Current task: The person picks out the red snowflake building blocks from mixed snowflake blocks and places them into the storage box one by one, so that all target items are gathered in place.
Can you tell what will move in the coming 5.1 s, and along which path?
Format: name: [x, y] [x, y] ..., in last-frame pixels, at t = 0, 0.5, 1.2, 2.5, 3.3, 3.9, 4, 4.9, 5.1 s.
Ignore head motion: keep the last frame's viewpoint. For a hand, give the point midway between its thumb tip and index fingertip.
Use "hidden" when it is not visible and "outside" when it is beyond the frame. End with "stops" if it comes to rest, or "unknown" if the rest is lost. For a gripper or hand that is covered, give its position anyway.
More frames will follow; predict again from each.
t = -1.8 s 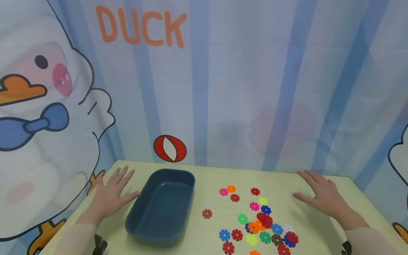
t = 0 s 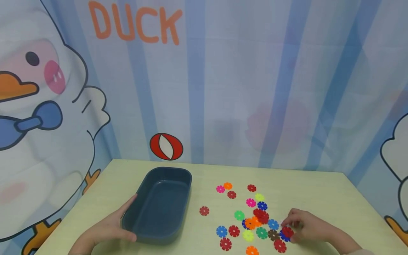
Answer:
red snowflake block: [288, 232] [288, 231] [290, 228] [216, 197] [158, 210] [146, 220] [146, 221] [145, 226] [145, 226]
right hand: [278, 225] [280, 225] [281, 225] [212, 195] [160, 206] [149, 214] [149, 215] [150, 207] [162, 198]

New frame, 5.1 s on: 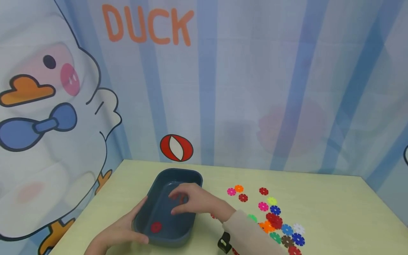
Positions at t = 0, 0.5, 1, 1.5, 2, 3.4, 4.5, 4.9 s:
right hand: [174, 200] [204, 196] [213, 203] [212, 208] [212, 209] stops

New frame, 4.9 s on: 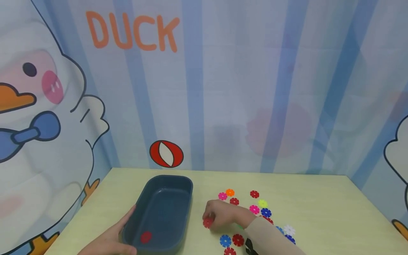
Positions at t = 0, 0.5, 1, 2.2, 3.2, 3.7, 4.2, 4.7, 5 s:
red snowflake block: [208, 222] [205, 211] [182, 201] [150, 223] [151, 229] stops
right hand: [205, 217] [203, 207] [183, 197] [155, 219] [153, 222] [160, 210] [201, 196] [226, 190] [229, 191]

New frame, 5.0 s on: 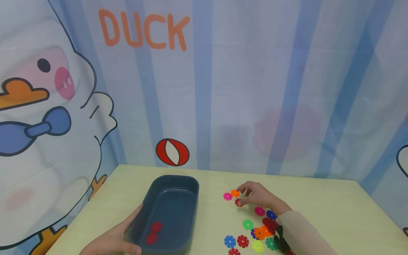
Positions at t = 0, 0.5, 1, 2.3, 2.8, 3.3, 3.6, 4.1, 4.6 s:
red snowflake block: [239, 203] [239, 202] [239, 202] [237, 198] [218, 191] [189, 204] [172, 215] [161, 230] [159, 238]
right hand: [234, 192] [234, 196] [235, 197] [231, 194] [214, 188] [187, 199] [173, 210] [164, 222] [163, 229]

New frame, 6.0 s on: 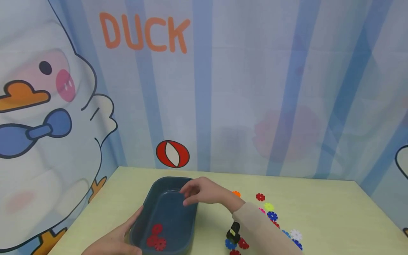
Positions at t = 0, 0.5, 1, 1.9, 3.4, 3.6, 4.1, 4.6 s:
right hand: [183, 193] [212, 179] [235, 179] [250, 188] [254, 193] [254, 193] [254, 193] [251, 194]

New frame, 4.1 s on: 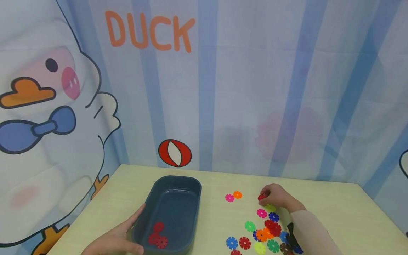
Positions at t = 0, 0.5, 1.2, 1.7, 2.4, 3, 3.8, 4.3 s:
red snowflake block: [261, 197] [260, 196] [234, 189] [209, 192] [178, 207] [165, 220] [163, 229] [162, 231]
right hand: [255, 194] [253, 194] [228, 186] [205, 190] [177, 203] [166, 214] [166, 224] [166, 225]

